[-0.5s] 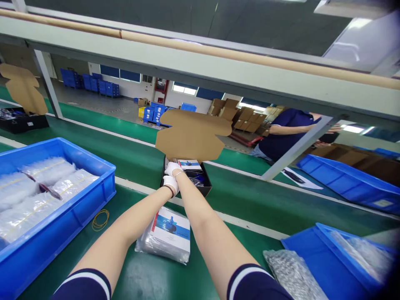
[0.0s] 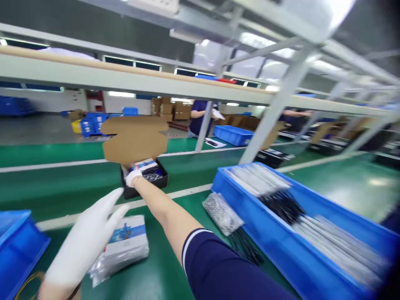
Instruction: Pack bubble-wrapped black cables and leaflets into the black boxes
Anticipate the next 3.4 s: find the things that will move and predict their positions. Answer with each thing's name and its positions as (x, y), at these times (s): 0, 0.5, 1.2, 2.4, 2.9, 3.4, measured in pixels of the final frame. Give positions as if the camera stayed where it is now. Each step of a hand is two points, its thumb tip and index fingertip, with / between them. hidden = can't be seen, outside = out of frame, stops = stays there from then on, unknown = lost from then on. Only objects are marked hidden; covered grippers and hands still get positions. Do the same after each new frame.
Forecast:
bagged blue and white leaflet: (125, 233) (130, 232) (144, 210) hidden hidden (150, 230)
bubble-wrapped black cable: (223, 213) (223, 213) (223, 213) (133, 204) (132, 205) (140, 199)
left hand: (122, 209)/(122, 189) (112, 224)/(110, 205) (139, 222)/(144, 214) unknown
right hand: (124, 182)/(125, 178) (142, 239)/(147, 229) (162, 211)/(164, 221) (141, 223)/(143, 187) (145, 216)/(143, 210) (149, 202)/(157, 206)

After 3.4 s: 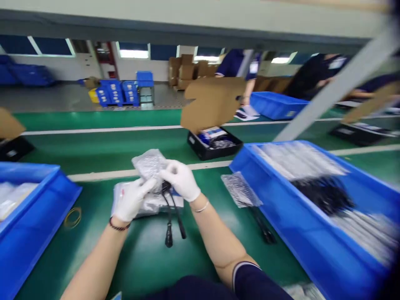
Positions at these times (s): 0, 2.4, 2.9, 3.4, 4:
bagged blue and white leaflet: (159, 197) (142, 158) (142, 169) (135, 171) (131, 155)
bubble-wrapped black cable: (152, 168) (107, 182) (127, 201) (152, 167) (180, 156)
left hand: (154, 181)/(158, 179) (142, 170)/(148, 172) (146, 172)/(149, 171) (130, 174)/(131, 170) (129, 169)/(122, 158)
right hand: (159, 172)/(167, 176) (181, 155)/(157, 163) (146, 196)/(151, 162) (150, 182)/(150, 159) (163, 167)/(160, 159)

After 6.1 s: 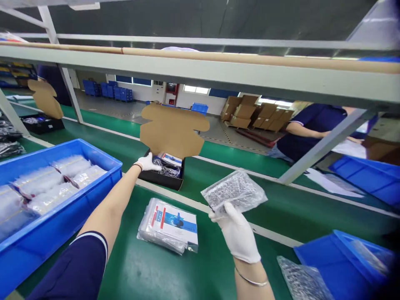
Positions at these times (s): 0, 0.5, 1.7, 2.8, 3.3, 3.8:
bagged blue and white leaflet: (174, 221) (174, 221) (174, 221) (178, 203) (193, 235) hidden
bubble-wrapped black cable: (304, 282) (304, 282) (304, 282) (302, 281) (264, 251) (190, 203)
left hand: (165, 168)/(158, 158) (167, 185)/(162, 166) (188, 197)/(188, 188) (185, 210)/(189, 205) (196, 237)/(200, 227) unknown

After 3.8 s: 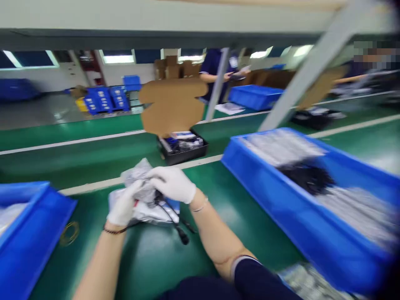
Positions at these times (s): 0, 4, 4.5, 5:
bubble-wrapped black cable: (139, 177) (177, 171) (180, 173) (183, 176)
right hand: (148, 181)/(142, 179) (171, 176)/(166, 173) unknown

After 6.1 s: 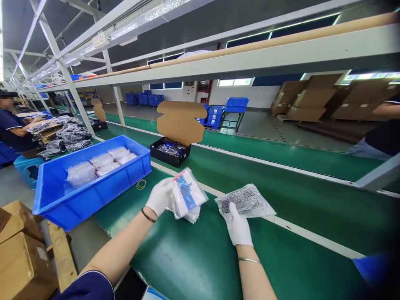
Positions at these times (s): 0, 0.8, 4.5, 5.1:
bagged blue and white leaflet: (186, 192) (274, 181) stops
bunch of bubble-wrapped black cables: hidden hidden outside (291, 246)
left hand: (175, 185)/(176, 182) (172, 149)/(171, 147) (222, 248)/(236, 233) (250, 229)/(247, 226)

